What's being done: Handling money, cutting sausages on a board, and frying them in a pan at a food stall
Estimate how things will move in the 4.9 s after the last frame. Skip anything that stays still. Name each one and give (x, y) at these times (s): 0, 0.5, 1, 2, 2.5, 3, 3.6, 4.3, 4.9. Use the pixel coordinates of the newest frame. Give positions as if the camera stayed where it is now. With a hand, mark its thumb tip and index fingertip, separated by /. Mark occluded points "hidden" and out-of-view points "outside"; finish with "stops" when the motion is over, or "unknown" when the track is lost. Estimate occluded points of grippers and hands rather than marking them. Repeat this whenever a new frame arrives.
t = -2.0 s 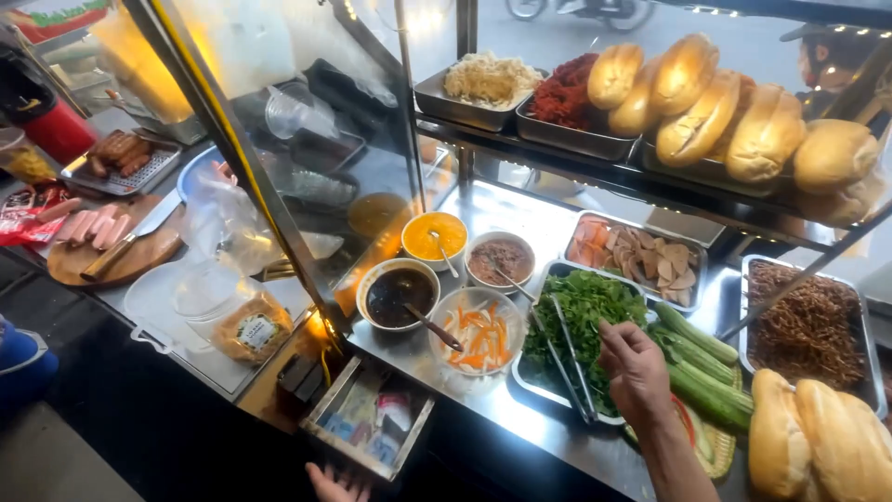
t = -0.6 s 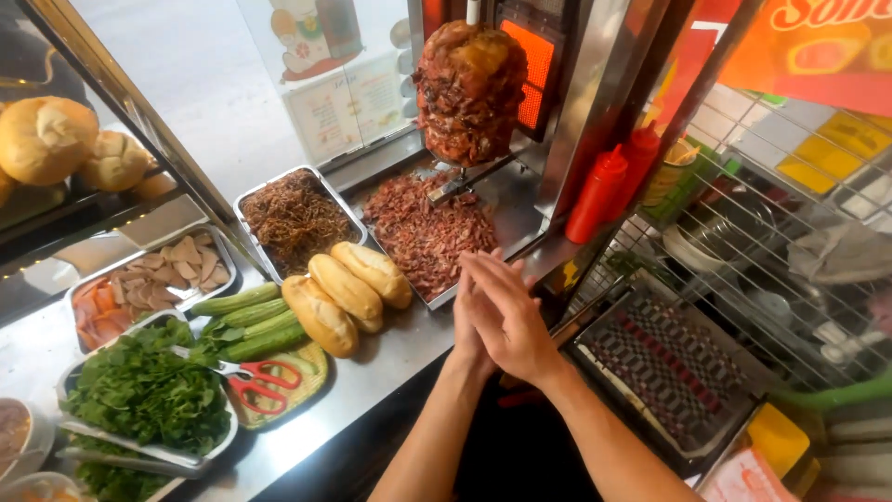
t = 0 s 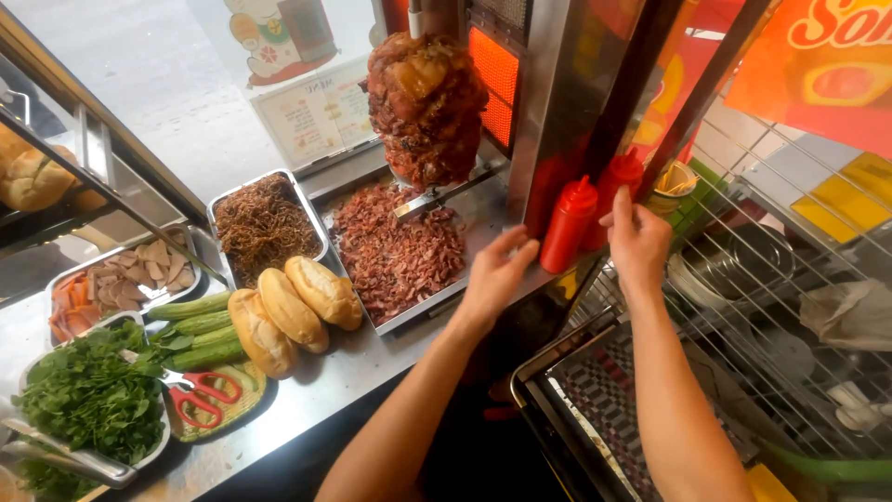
left hand: (540, 241)/(531, 222) (548, 185)/(511, 164) (538, 192)/(510, 176) (439, 346)/(437, 332) (285, 331)/(280, 336) (176, 372)/(205, 379) outside outside unknown
right hand: (611, 193)/(598, 218) (618, 140)/(622, 164) (597, 159)/(610, 159) (601, 139)/(608, 163) unknown

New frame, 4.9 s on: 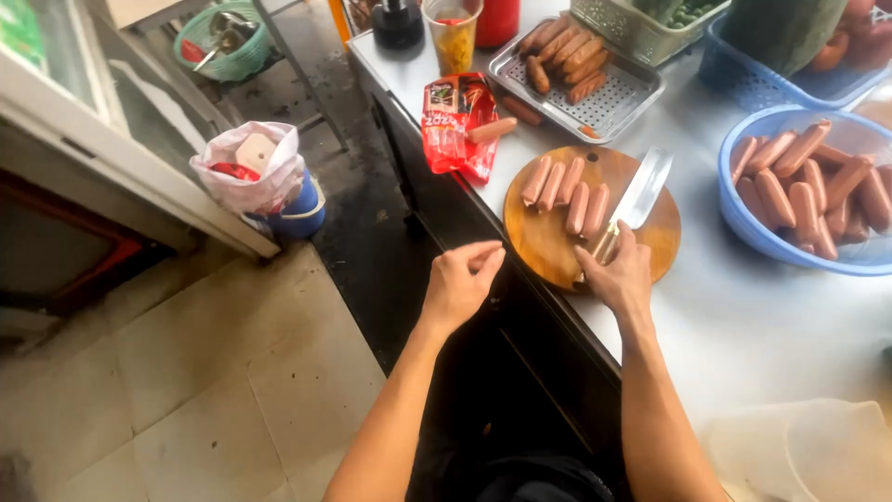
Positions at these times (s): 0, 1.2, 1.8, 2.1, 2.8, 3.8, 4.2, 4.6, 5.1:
kitchen knife with wooden handle: (627, 212) (627, 216) (692, 228) (649, 211) (645, 208) (624, 215) (659, 228) (666, 224) (660, 212)
pink sausage: (523, 110) (502, 62) (631, 204) (635, 195) (637, 198) (639, 194) (642, 185) (652, 204) (647, 204)
left hand: (500, 249)/(499, 242) (502, 97)/(490, 100) (620, 258)/(610, 241) (627, 248)/(635, 233) (615, 251)/(631, 238) (607, 248)/(621, 240) (625, 242)/(635, 225) (637, 252)/(627, 244) (625, 252)/(639, 245)
right hand: (576, 249)/(617, 224) (605, 257)/(604, 263) (654, 269)/(647, 275) (632, 256)/(641, 251) (630, 255)/(638, 247) (609, 266)/(619, 254) (635, 273)/(645, 261) (642, 271)/(651, 260) (636, 261)/(646, 248)

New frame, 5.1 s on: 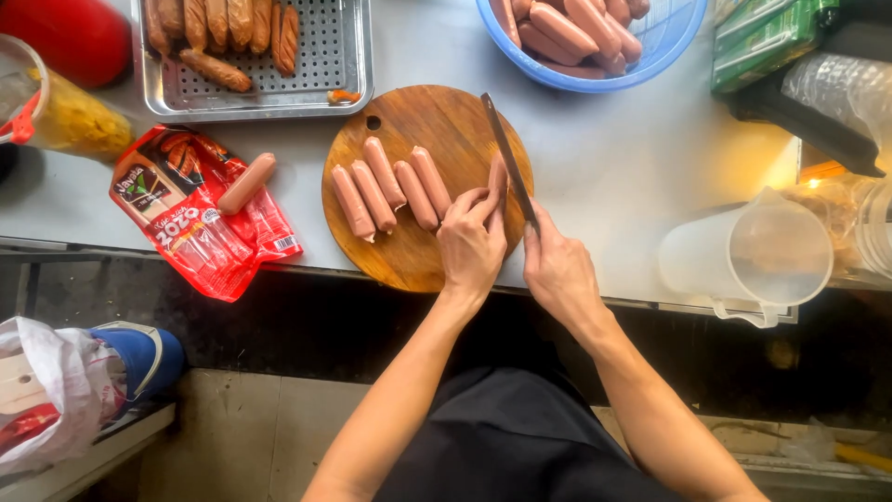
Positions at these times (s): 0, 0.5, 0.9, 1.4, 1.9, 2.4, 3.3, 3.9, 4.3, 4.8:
kitchen knife with wooden handle: (519, 187) (510, 199) (510, 204) (605, 217) (540, 209) (535, 195) (495, 189) (501, 225) (533, 195) (520, 196)
pink sausage: (496, 181) (499, 177) (503, 175) (537, 63) hidden hidden hidden hidden hidden hidden
pink sausage: (431, 181) (431, 181) (431, 181) (431, 181) (461, 180) (491, 178) (484, 180) (490, 190) (479, 178) (493, 183)
left hand: (500, 206)/(504, 188) (496, 213)/(501, 197) (498, 215)/(500, 200) (546, 82)/(529, 81) (454, 173)/(439, 154) (498, 168)/(489, 169) (489, 215)/(492, 200) (484, 228)/(491, 215) (496, 197)/(478, 156) (502, 192)/(503, 187)
right hand: (528, 230)/(520, 200) (522, 243)/(514, 209) (524, 251)/(516, 217) (598, 242)/(591, 229) (545, 241)/(538, 227) (539, 228)/(533, 212) (514, 231)/(506, 204) (516, 256)/(509, 224) (539, 234)/(536, 217) (532, 235)/(526, 213)

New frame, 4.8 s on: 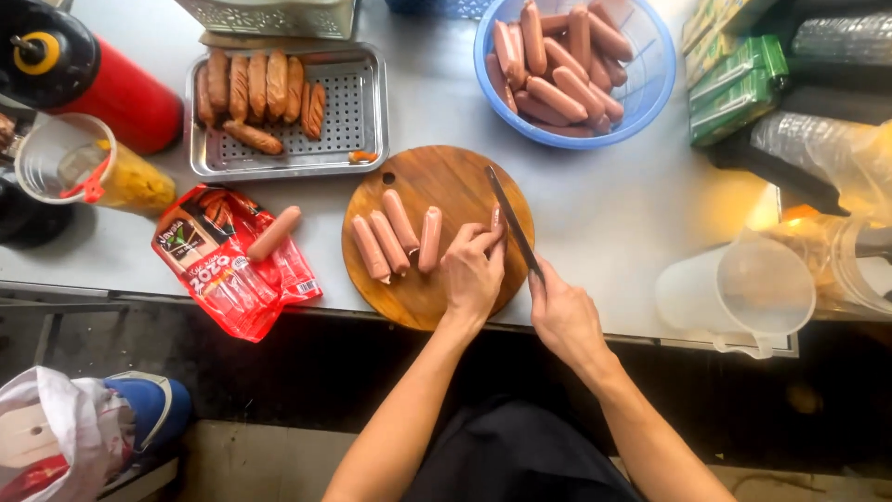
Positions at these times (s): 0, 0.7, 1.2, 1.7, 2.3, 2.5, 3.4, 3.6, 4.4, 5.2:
kitchen knife with wooden handle: (521, 241) (515, 249) (516, 252) (591, 257) (526, 246) (505, 247) (490, 248) (488, 258) (508, 249) (492, 257)
pink sausage: (496, 230) (499, 226) (503, 225) (591, 83) hidden hidden hidden hidden hidden hidden
pink sausage: (429, 238) (429, 238) (429, 238) (429, 238) (484, 219) (477, 228) (476, 227) (478, 227) (475, 234) (473, 232)
left hand: (505, 238)/(505, 233) (502, 255)/(504, 245) (503, 251)/(502, 245) (554, 102)/(539, 123) (489, 233)/(485, 209) (483, 236)/(484, 217) (480, 265)/(484, 249) (479, 264)/(482, 252) (485, 247)/(481, 238) (480, 260)/(482, 248)
right hand: (534, 276)/(527, 256) (527, 279)/(519, 260) (529, 289)/(521, 269) (588, 280)/(581, 297) (531, 276)/(526, 264) (519, 278)/(511, 261) (508, 285)/(496, 259) (506, 294)/(496, 271) (521, 282)/(514, 263) (508, 288)/(496, 265)

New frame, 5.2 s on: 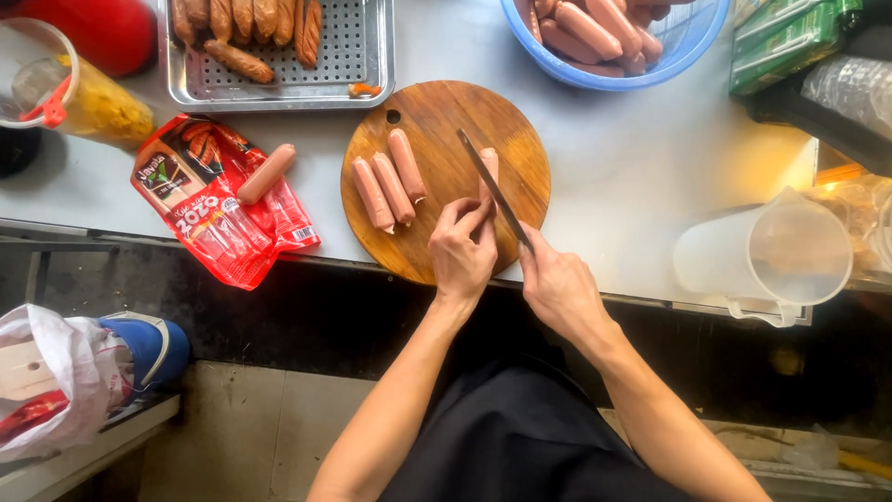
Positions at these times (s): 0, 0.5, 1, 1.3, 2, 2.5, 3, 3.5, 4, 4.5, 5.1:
kitchen knife with wooden handle: (506, 209) (496, 208) (612, 217) (593, 215) (519, 188) (507, 180) (500, 200) (543, 198) (522, 180) (517, 182) (515, 199)
pink sausage: (488, 181) (486, 180) (552, 31) hidden hidden hidden hidden hidden hidden hidden hidden
pink sausage: (407, 165) (407, 165) (407, 165) (432, 167) (491, 172) (493, 168) (490, 169) (500, 163) (499, 172) (497, 181) (502, 166)
left hand: (491, 213)/(494, 199) (488, 221)/(490, 207) (546, 56)/(525, 72) (425, 148)/(402, 143) (496, 188)/(500, 161) (493, 208)/(500, 192) (490, 212)/(496, 196) (504, 184)/(492, 182) (500, 194)/(505, 173) (498, 203)/(502, 185) (500, 204)/(501, 188)
right hand: (522, 244)/(509, 219) (519, 253)/(507, 226) (604, 241)/(595, 244) (596, 242)/(581, 240) (531, 225)/(523, 201) (523, 226)/(513, 200) (519, 241)/(509, 210) (548, 229)/(541, 215) (532, 219)/(526, 199) (526, 223)/(518, 194) (527, 237)/(516, 210)

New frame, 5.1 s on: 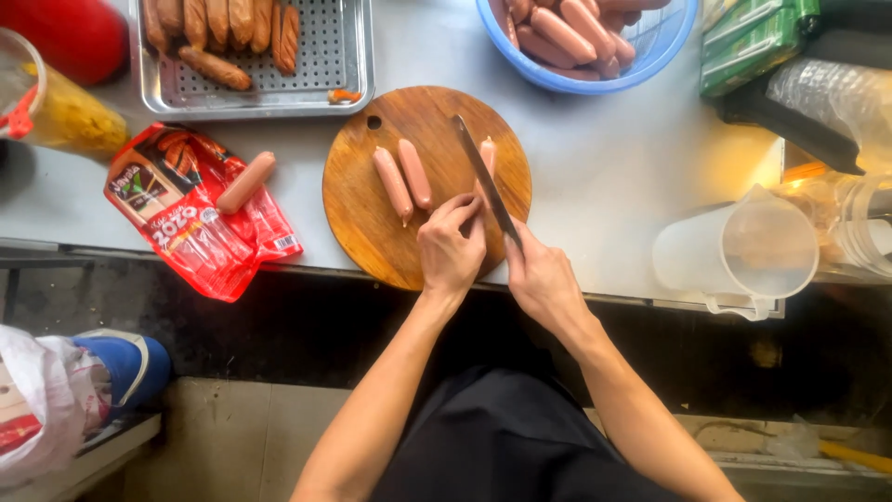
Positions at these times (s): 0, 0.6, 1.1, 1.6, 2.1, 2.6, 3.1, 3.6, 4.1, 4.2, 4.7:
kitchen knife with wooden handle: (498, 204) (592, 223) (522, 210) (496, 182) (495, 202) (496, 200) (520, 205) (503, 192) (489, 197) (495, 200) (544, 198)
pink sausage: (484, 172) (570, 10) hidden hidden hidden hidden hidden hidden hidden hidden hidden
pink sausage: (414, 173) (450, 175) (481, 176) (478, 179) (483, 177) (485, 177) (484, 179) (478, 182) (479, 177) (481, 178) (492, 172)
left hand: (482, 209)/(484, 193) (484, 79)/(457, 79) (492, 189)/(487, 166) (487, 208)/(487, 194) (483, 216)/(487, 198) (486, 215)/(489, 200) (489, 195)/(474, 199) (480, 206)/(483, 195) (480, 212)/(483, 200) (480, 214)/(483, 201) (509, 177)/(492, 179)
right hand: (510, 241)/(498, 215) (586, 243)/(576, 268) (528, 239)/(522, 224) (513, 226)/(502, 197) (511, 237)/(499, 209) (512, 240)/(499, 217) (528, 238)/(522, 224) (513, 230)/(506, 205) (508, 239)/(497, 210) (509, 240)/(499, 209) (560, 246)/(554, 219)

